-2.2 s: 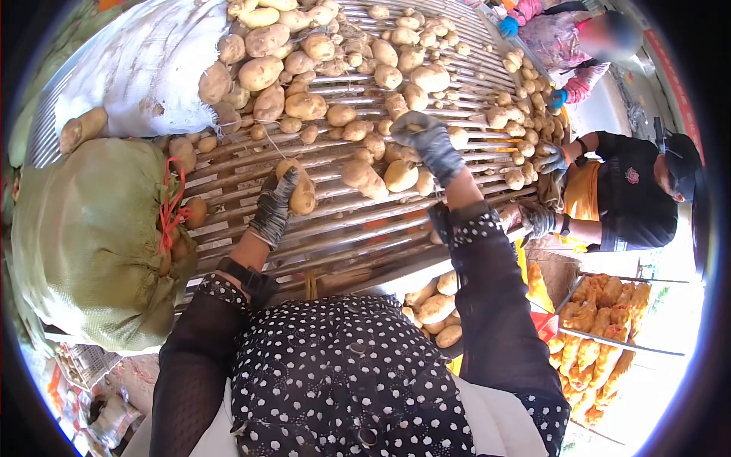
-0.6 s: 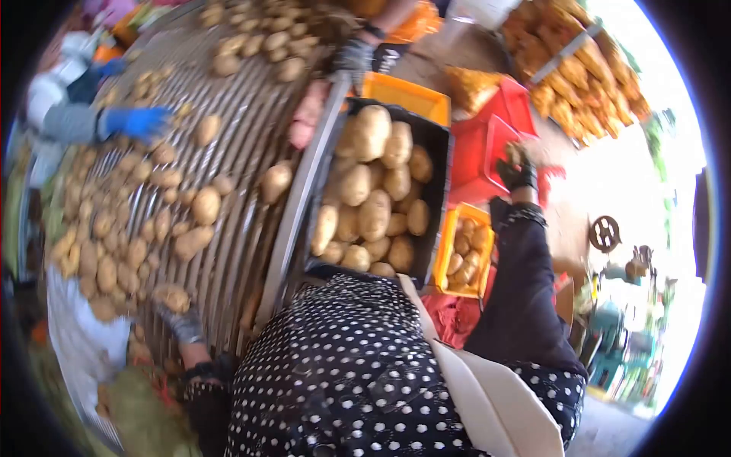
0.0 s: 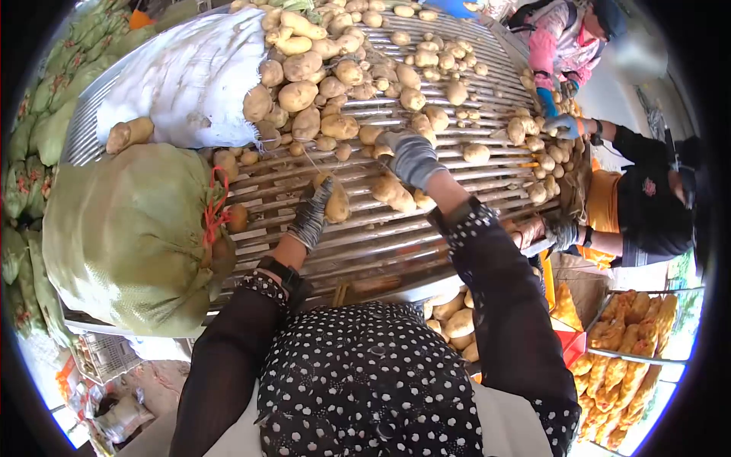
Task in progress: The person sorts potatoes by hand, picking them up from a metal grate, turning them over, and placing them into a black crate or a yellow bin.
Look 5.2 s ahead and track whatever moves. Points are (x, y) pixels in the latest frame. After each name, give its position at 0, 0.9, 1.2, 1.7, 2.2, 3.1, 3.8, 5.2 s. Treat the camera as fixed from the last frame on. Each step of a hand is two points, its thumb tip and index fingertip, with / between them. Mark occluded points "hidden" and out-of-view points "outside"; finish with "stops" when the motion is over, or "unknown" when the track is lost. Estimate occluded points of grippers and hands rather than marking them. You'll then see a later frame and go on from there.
large oblong potato: (332, 198) (332, 197) (333, 198) (334, 189) (324, 166) (319, 177) (365, 225) (389, 223)
handful of mixed small potatoes: hidden hidden (361, 159) (348, 153) (347, 151) (369, 171) (429, 238) (532, 308)
left hand: (326, 179)/(330, 178) (327, 181)/(333, 182) (328, 181)/(333, 184) (339, 175)/(326, 163) (338, 157)/(322, 138) (330, 165)/(339, 148) (375, 227)/(385, 204) (394, 205)/(397, 204)
right hand: (386, 158)/(384, 139) (410, 175)/(401, 159) (375, 163)/(362, 153) (359, 165)/(349, 150) (349, 162)/(335, 141) (382, 149)/(357, 147) (457, 218)/(427, 209) (549, 316)/(547, 294)

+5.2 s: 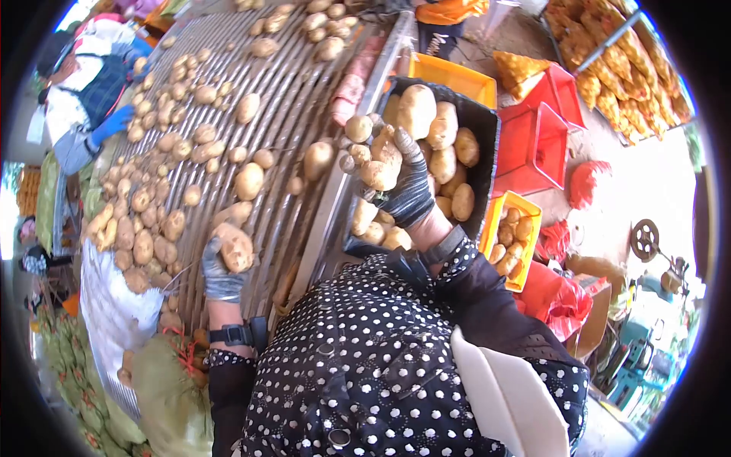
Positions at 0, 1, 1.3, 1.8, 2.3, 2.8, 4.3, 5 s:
large oblong potato: (233, 247) (214, 286) (217, 286) (214, 288) (219, 287) (218, 287) (214, 287) (241, 233)
long knobbly potato: (234, 215) (234, 215) (237, 191) (227, 147) (257, 127) (287, 76) stops
smooth oval potato: (249, 181) (252, 157) (253, 150) (198, 129) (216, 124) hidden hidden hidden
pair of medium potatoes: (206, 144) (206, 144) (206, 144) (206, 144) (206, 144) (199, 141) (200, 155) (310, 188)
left hand: (213, 240)/(227, 228) (193, 285)/(203, 275) (199, 287)/(206, 279) (192, 288)/(205, 279) (201, 289)/(209, 282) (201, 287)/(207, 281) (197, 288)/(205, 277) (222, 236)/(238, 207)
right hand: (406, 130)/(370, 121) (226, 229)/(210, 216) (238, 193)/(219, 187) (221, 166)/(186, 137) (221, 118)/(219, 117) (198, 157)/(198, 146) (171, 156)/(173, 149) (314, 147)/(295, 161)

